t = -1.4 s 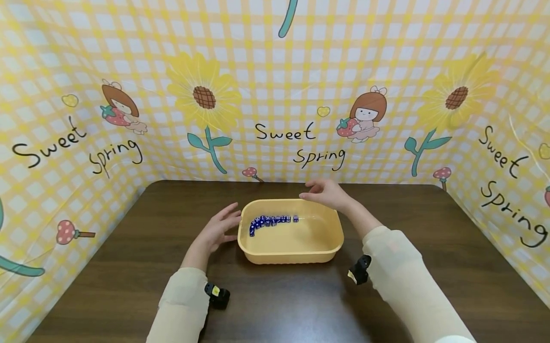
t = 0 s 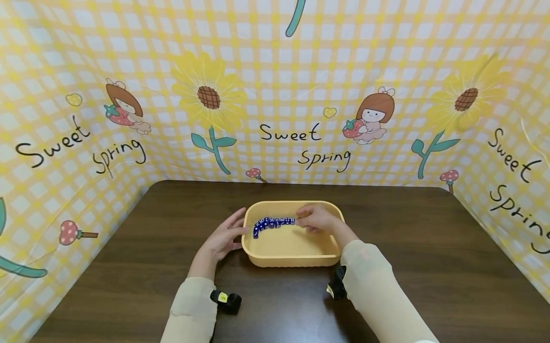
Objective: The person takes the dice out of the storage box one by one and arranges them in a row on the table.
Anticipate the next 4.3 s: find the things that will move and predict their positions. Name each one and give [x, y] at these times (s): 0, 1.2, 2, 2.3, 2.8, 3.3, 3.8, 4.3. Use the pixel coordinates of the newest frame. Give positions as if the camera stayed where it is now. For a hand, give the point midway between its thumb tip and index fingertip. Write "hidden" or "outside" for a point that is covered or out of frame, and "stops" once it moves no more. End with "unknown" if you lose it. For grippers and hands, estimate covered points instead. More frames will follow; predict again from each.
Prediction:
blue die with white pips: hidden [298, 224] [299, 224] [298, 221] [290, 207] [296, 193] [322, 187] [342, 189]
right hand: [287, 218] [289, 225] [289, 224] [289, 220] [281, 206] [286, 194] [311, 187] [331, 189]

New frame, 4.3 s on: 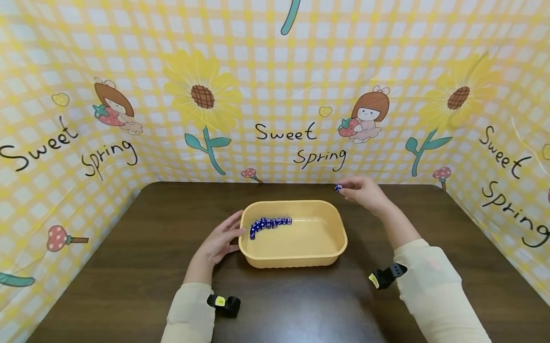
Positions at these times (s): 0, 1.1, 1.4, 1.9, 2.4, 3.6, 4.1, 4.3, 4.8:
blue die with white pips: [339, 188] [351, 217] [349, 226] [347, 230] stops
right hand: [328, 188] [341, 216] [339, 225] [336, 229] [335, 232] [345, 224] [357, 205] [356, 196] [345, 176]

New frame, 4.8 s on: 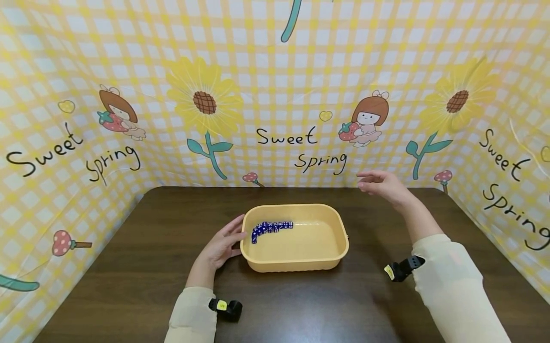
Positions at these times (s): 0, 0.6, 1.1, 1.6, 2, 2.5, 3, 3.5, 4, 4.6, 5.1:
right hand: [346, 179] [317, 179] [293, 192] [284, 207] [283, 214] [282, 220] [280, 223] [279, 225] [281, 227] [280, 226] [276, 219]

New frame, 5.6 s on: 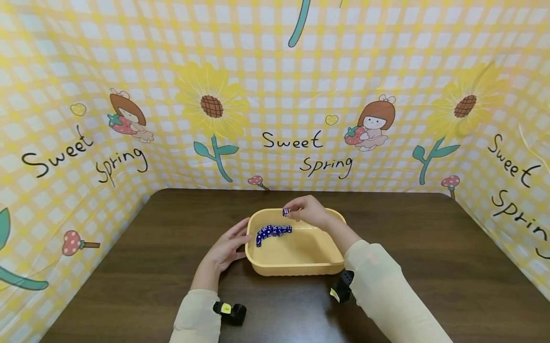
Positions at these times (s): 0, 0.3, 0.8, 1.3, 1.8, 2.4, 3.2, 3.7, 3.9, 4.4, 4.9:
blue die with white pips: [286, 212] [288, 204] [314, 190] [339, 191] [355, 204] [364, 230] [358, 240] stops
right hand: [276, 212] [279, 204] [303, 191] [328, 191] [345, 205] [353, 229] [348, 239] stops

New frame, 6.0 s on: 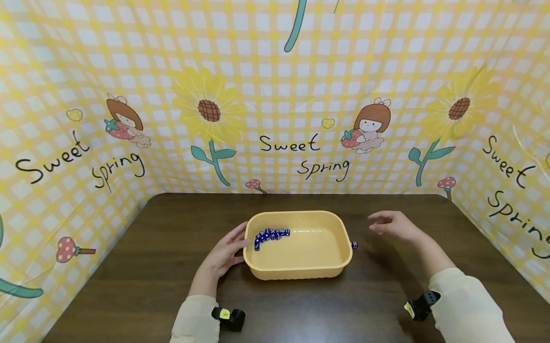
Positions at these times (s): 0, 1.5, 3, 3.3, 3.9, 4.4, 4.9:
right hand: [359, 221] [328, 189] [256, 223] [250, 230] [247, 242] [246, 246] [247, 246]

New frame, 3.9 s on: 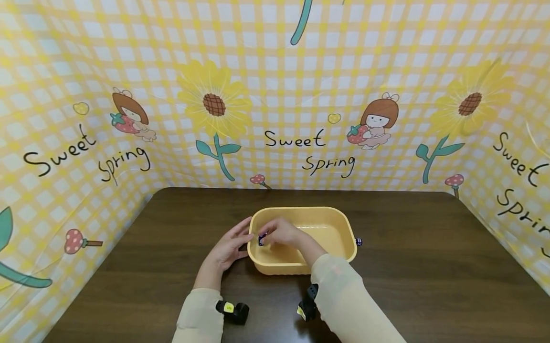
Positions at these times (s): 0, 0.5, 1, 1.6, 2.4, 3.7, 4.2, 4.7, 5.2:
blue die with white pips: [261, 242] [261, 242] [262, 242] [262, 243] [263, 243] [275, 222] [293, 208] [316, 198] [346, 191]
right hand: [251, 237] [250, 242] [251, 242] [253, 243] [253, 243] [266, 222] [283, 209] [306, 199] [335, 192]

